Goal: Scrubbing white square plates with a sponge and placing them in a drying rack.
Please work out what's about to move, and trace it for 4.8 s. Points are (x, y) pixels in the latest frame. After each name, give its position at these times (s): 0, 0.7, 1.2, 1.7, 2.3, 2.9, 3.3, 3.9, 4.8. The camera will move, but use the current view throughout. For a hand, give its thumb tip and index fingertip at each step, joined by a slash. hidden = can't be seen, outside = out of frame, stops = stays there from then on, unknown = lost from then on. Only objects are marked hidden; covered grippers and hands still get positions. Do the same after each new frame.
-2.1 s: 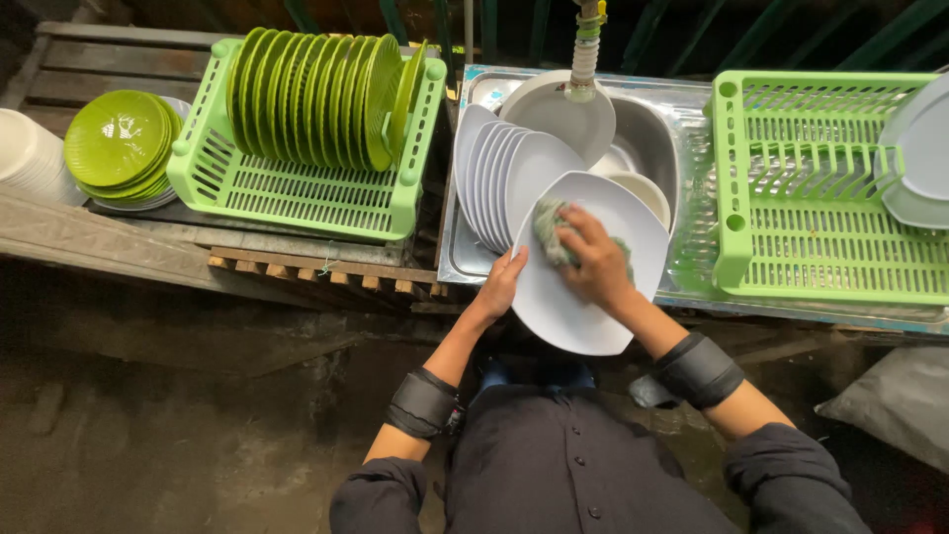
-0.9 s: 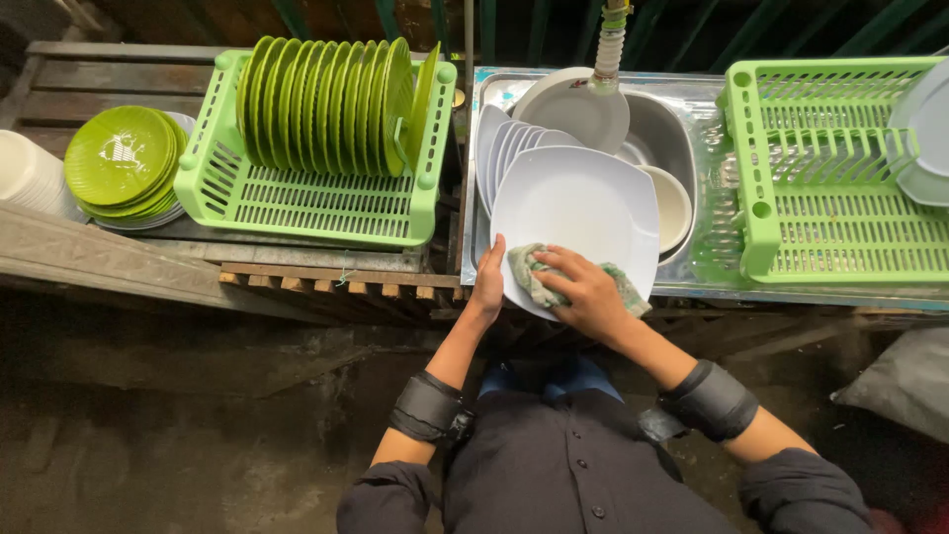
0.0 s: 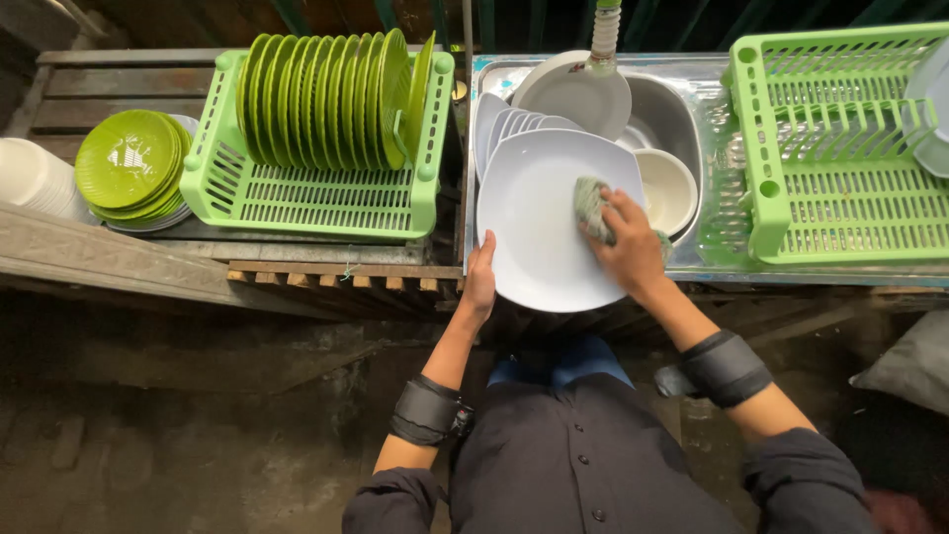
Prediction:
white square plate: (562, 221) (571, 227) (621, 247) (639, 241) (636, 230) (634, 227) (622, 216) (632, 232) (618, 216)
grey-green dishcloth: (601, 214) (611, 222) (589, 214) (647, 185) (662, 177) (650, 169) (605, 248) (609, 227) (605, 259)
left hand: (488, 232)/(510, 224) (499, 237)/(518, 229) (555, 248)/(570, 236) (581, 246)/(589, 234) (571, 233)/(582, 225) (563, 231)/(575, 221) (549, 226)/(568, 218) (559, 229)/(576, 220) (544, 223)/(561, 215)
right hand: (582, 236)/(592, 211) (597, 242)/(611, 220) (575, 232)/(585, 206) (624, 199)/(640, 175) (640, 195)/(658, 172) (633, 197)/(640, 170) (596, 270)/(590, 243) (606, 254)/(601, 226) (606, 280)/(593, 262)

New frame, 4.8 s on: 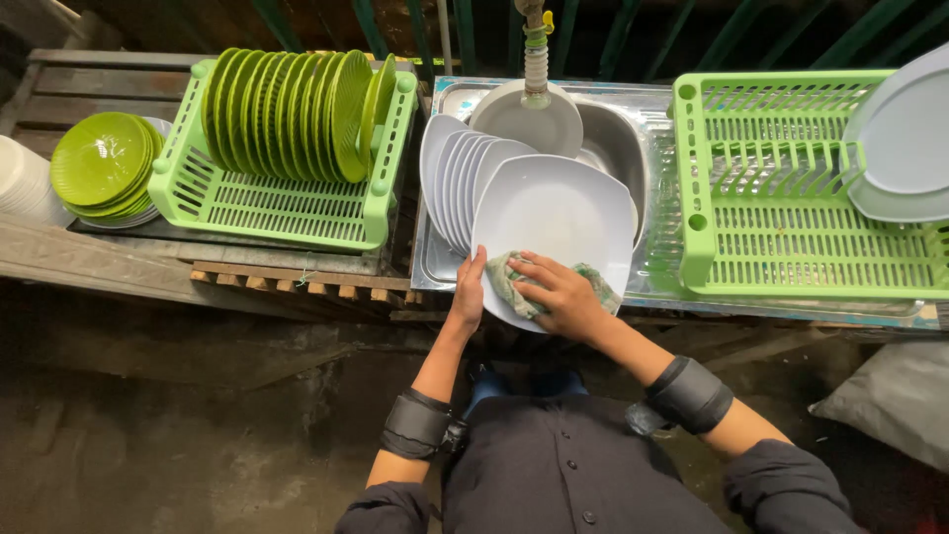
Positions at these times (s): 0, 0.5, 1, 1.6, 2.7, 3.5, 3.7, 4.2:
white square plate: (553, 242) (569, 256) (573, 271) (557, 246) (580, 266) (624, 223) (617, 243) (593, 262)
grey-green dishcloth: (531, 285) (548, 237) (563, 210) (599, 217) (559, 236) (692, 274) (723, 281) (693, 279)
left hand: (479, 246)/(500, 238) (500, 251)/(522, 245) (508, 258)/(527, 255) (485, 249)/(503, 240) (518, 255)/(534, 254) (581, 229)/(584, 190) (517, 195)/(517, 178) (506, 225)/(540, 227)
right hand: (533, 305)/(518, 287) (549, 259)/(548, 230) (559, 232)/(559, 204) (582, 234)/(594, 217) (546, 253)/(560, 237) (641, 272)/(654, 243) (693, 265)/(698, 231) (695, 232)/(672, 228)

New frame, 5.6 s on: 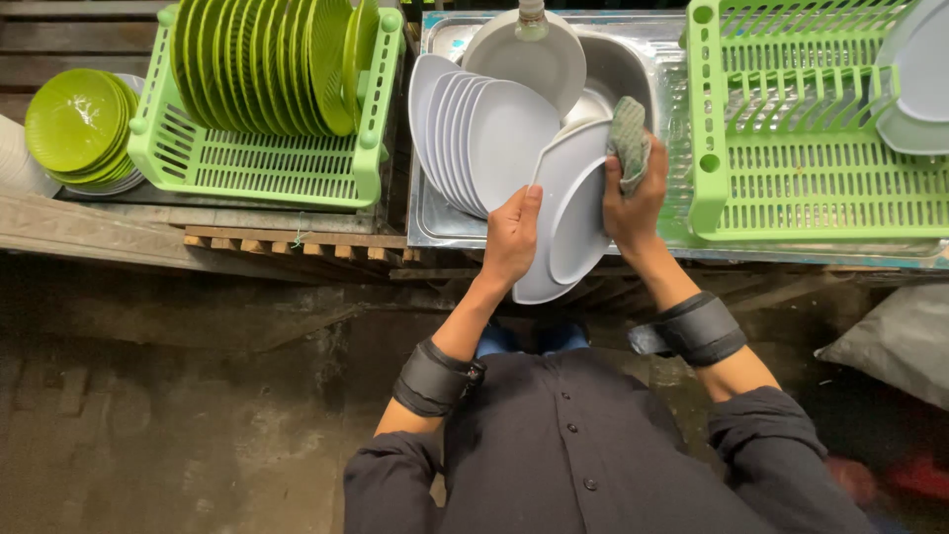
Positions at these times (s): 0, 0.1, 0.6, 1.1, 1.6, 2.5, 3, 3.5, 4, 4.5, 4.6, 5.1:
white square plate: (572, 211) (572, 211) (572, 193) (559, 186) (586, 201) (573, 171) (570, 151) (569, 155) (585, 207) (592, 219) stops
grey-green dishcloth: (630, 144) (611, 164) (615, 165) (578, 213) (573, 169) (557, 251) (621, 236) (662, 192) (649, 127) (643, 137) (634, 147) (641, 141)
left hand: (536, 191)/(535, 221) (534, 188)/(540, 214) (513, 180)/(531, 201) (489, 172)/(507, 202) (534, 176)/(541, 200) (498, 156)/(527, 154) (476, 148)/(504, 137) (477, 156)/(506, 149) (527, 174)/(532, 205) (552, 181)/(567, 198) (556, 183)/(573, 190) (551, 186)/(562, 205)
right hand: (609, 157)/(631, 135) (596, 176)/(628, 144) (601, 181)/(617, 162) (575, 232)/(575, 216) (570, 191)/(578, 169) (561, 261)/(547, 248) (610, 252)/(613, 243) (647, 201)/(672, 179) (640, 134)/(653, 118) (628, 154)/(643, 136) (604, 172)/(644, 155) (632, 156)/(644, 150)

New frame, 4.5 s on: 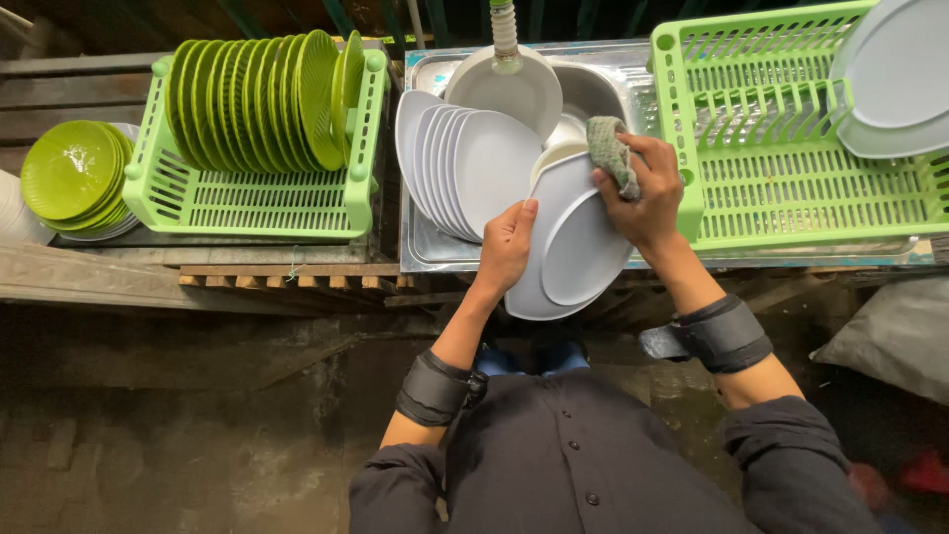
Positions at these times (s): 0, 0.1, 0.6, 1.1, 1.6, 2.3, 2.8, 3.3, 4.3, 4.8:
white square plate: (572, 236) (572, 241) (572, 236) (580, 214) (582, 216) (590, 208) (558, 248) (541, 235) (538, 246) (542, 243)
grey-green dishcloth: (612, 156) (604, 166) (611, 160) (641, 144) (661, 272) (683, 271) (663, 201) (600, 166) (532, 229) (501, 263)
left hand: (530, 203)/(547, 218) (534, 204)/(553, 210) (530, 208)/(543, 225) (550, 217)/(555, 226) (617, 287)/(620, 258) (537, 243)/(512, 186) (464, 210)/(505, 207) (445, 213)/(491, 200) (440, 232)/(492, 216) (450, 229)/(496, 220)
right hand: (600, 173)/(612, 155) (578, 192)/(614, 173) (604, 174)/(614, 168) (614, 173)/(633, 147) (671, 168)/(630, 160) (678, 203)/(650, 190) (635, 201)/(619, 203) (586, 187)/(609, 155) (525, 264)/(507, 229) (494, 289)/(477, 259)

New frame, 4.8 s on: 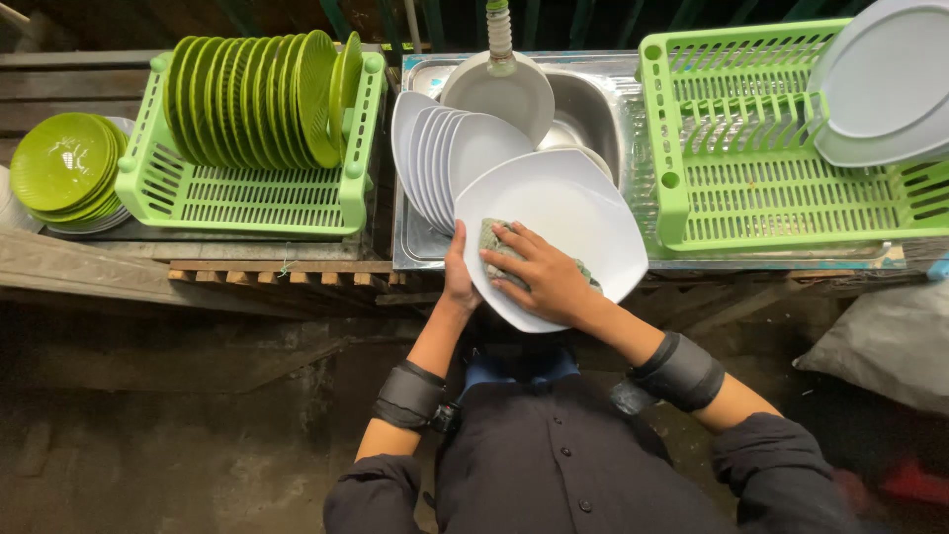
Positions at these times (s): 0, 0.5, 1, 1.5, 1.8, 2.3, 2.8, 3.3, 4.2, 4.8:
white square plate: (550, 240) (572, 251) (567, 246) (568, 256) (568, 245) (569, 235) (546, 220) (556, 210) (556, 195) (573, 208)
grey-green dishcloth: (510, 255) (540, 210) (581, 184) (553, 178) (515, 205) (556, 182) (582, 168) (513, 220) (530, 214) (551, 188)
left hand: (460, 222)/(506, 216) (486, 217)/(528, 210) (486, 220)/(524, 219) (496, 222)/(528, 220) (489, 216)/(517, 209) (493, 206)/(528, 206) (470, 202)/(509, 197) (470, 199)/(512, 197) (469, 195)/(514, 189) (488, 197)/(526, 186)
right hand: (502, 281)/(487, 250) (523, 232)/(517, 198) (557, 204)/(560, 168) (537, 204)/(535, 166) (508, 235)/(499, 196) (541, 208)/(540, 174) (566, 197)/(563, 164) (507, 254)/(491, 223) (525, 249)/(510, 218) (538, 218)/(530, 185)

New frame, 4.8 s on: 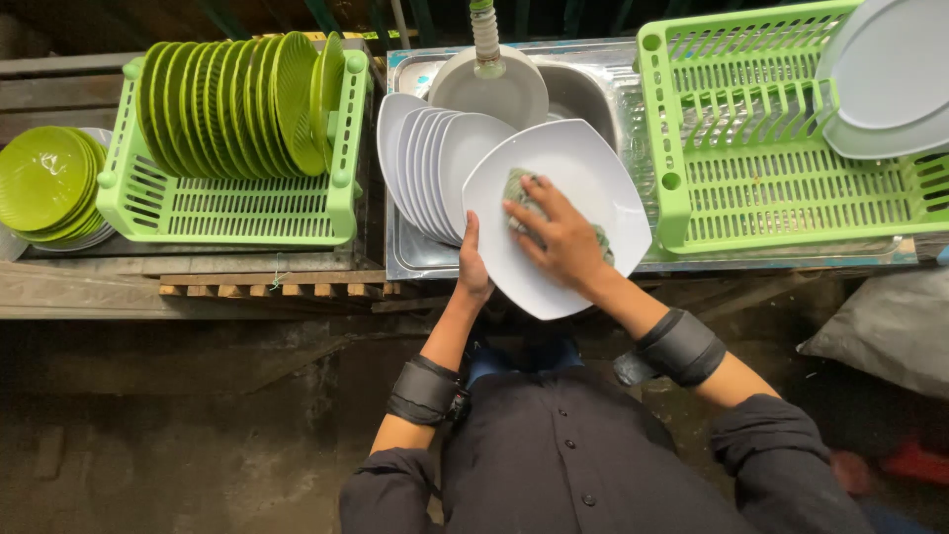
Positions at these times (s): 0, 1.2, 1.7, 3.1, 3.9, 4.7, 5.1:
white square plate: (556, 218) (503, 256) (422, 305) (393, 299) (569, 257) (711, 240) (701, 249)
grey-green dishcloth: (529, 206) (539, 176) (501, 192) hidden (423, 267) stops
left hand: (468, 212)/(507, 197) (414, 249)/(453, 233) (327, 327)/(360, 298) (290, 325)/(327, 297) (494, 262)/(480, 216) (629, 254)/(615, 204) (618, 247)/(611, 199)
right hand: (520, 233)/(509, 201) (515, 214)/(504, 180) (463, 198)/(460, 169) (439, 237)/(430, 216) (652, 247)/(660, 213) (799, 225)/(795, 190) (788, 244)/(791, 209)

